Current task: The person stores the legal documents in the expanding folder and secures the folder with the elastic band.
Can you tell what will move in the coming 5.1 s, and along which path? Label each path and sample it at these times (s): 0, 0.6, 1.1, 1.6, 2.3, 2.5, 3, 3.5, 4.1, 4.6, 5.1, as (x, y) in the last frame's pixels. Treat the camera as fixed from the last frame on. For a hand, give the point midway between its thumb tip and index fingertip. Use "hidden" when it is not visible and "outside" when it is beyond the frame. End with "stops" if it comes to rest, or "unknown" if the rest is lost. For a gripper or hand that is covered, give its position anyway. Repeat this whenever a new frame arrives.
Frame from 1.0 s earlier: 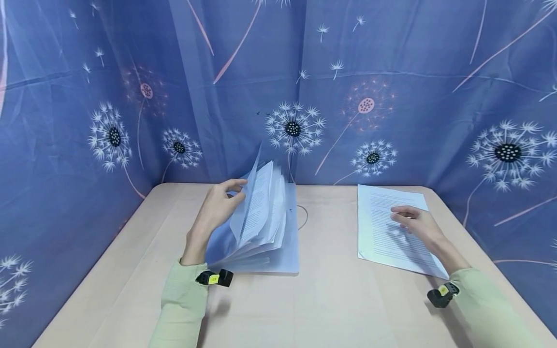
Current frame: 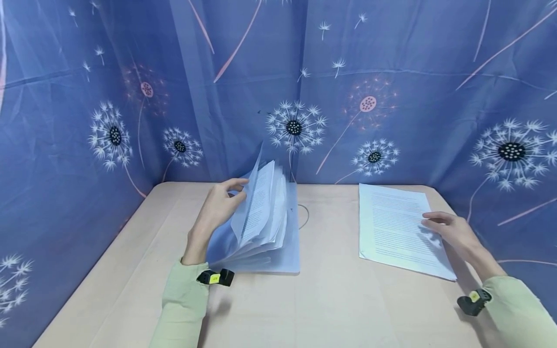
stack of printed white documents: (401, 229) (401, 229) (401, 229) (400, 230) (403, 229) (403, 228) (402, 222) (407, 215) (407, 210) (401, 208) (388, 203)
right hand: (426, 218) (435, 222) (438, 224) (434, 229) (438, 228) (439, 227) (437, 219) (443, 214) (449, 208) (442, 206) (428, 200)

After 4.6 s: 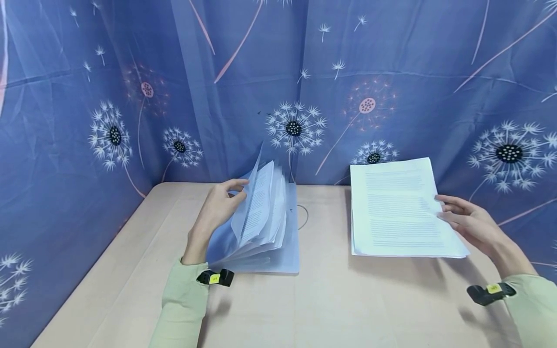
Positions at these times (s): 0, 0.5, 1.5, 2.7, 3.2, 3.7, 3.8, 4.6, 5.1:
stack of printed white documents: (399, 209) (387, 204) (362, 200) (339, 203) (337, 207) (337, 211) (337, 213) (326, 210) (318, 206)
right hand: (440, 207) (427, 201) (400, 195) (374, 198) (372, 201) (372, 204) (372, 205) (361, 202) (356, 198)

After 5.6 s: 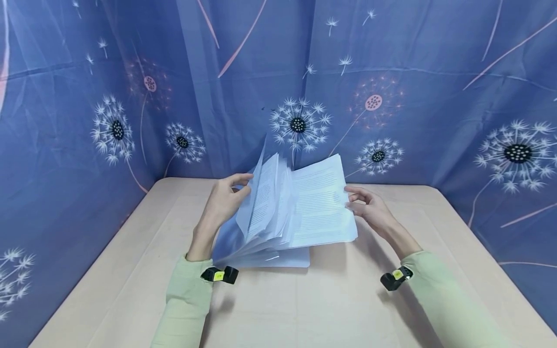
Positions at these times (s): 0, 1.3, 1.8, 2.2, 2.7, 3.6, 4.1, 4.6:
stack of printed white documents: (311, 206) (306, 208) (302, 209) (300, 211) (297, 214) hidden hidden hidden
left hand: (253, 181) (255, 182) (255, 182) (256, 182) (256, 182) (258, 183) (261, 185) (274, 191)
right hand: (349, 196) (332, 197) (320, 199) (314, 200) (309, 203) (303, 206) (313, 206) (325, 206)

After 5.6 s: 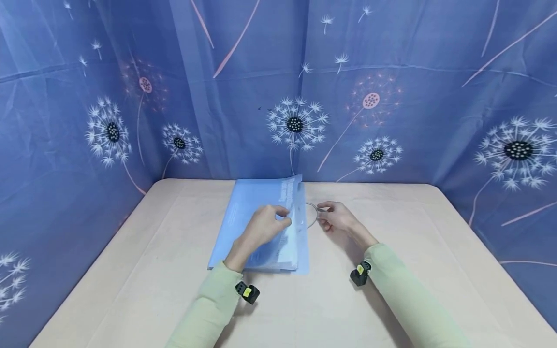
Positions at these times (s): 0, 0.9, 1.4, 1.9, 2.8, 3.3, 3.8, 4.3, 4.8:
left hand: (292, 216) (299, 236) (300, 245) (287, 233) (285, 225) stops
right hand: (320, 211) (316, 219) (314, 220) (308, 218) (297, 218) (292, 217) (286, 218) stops

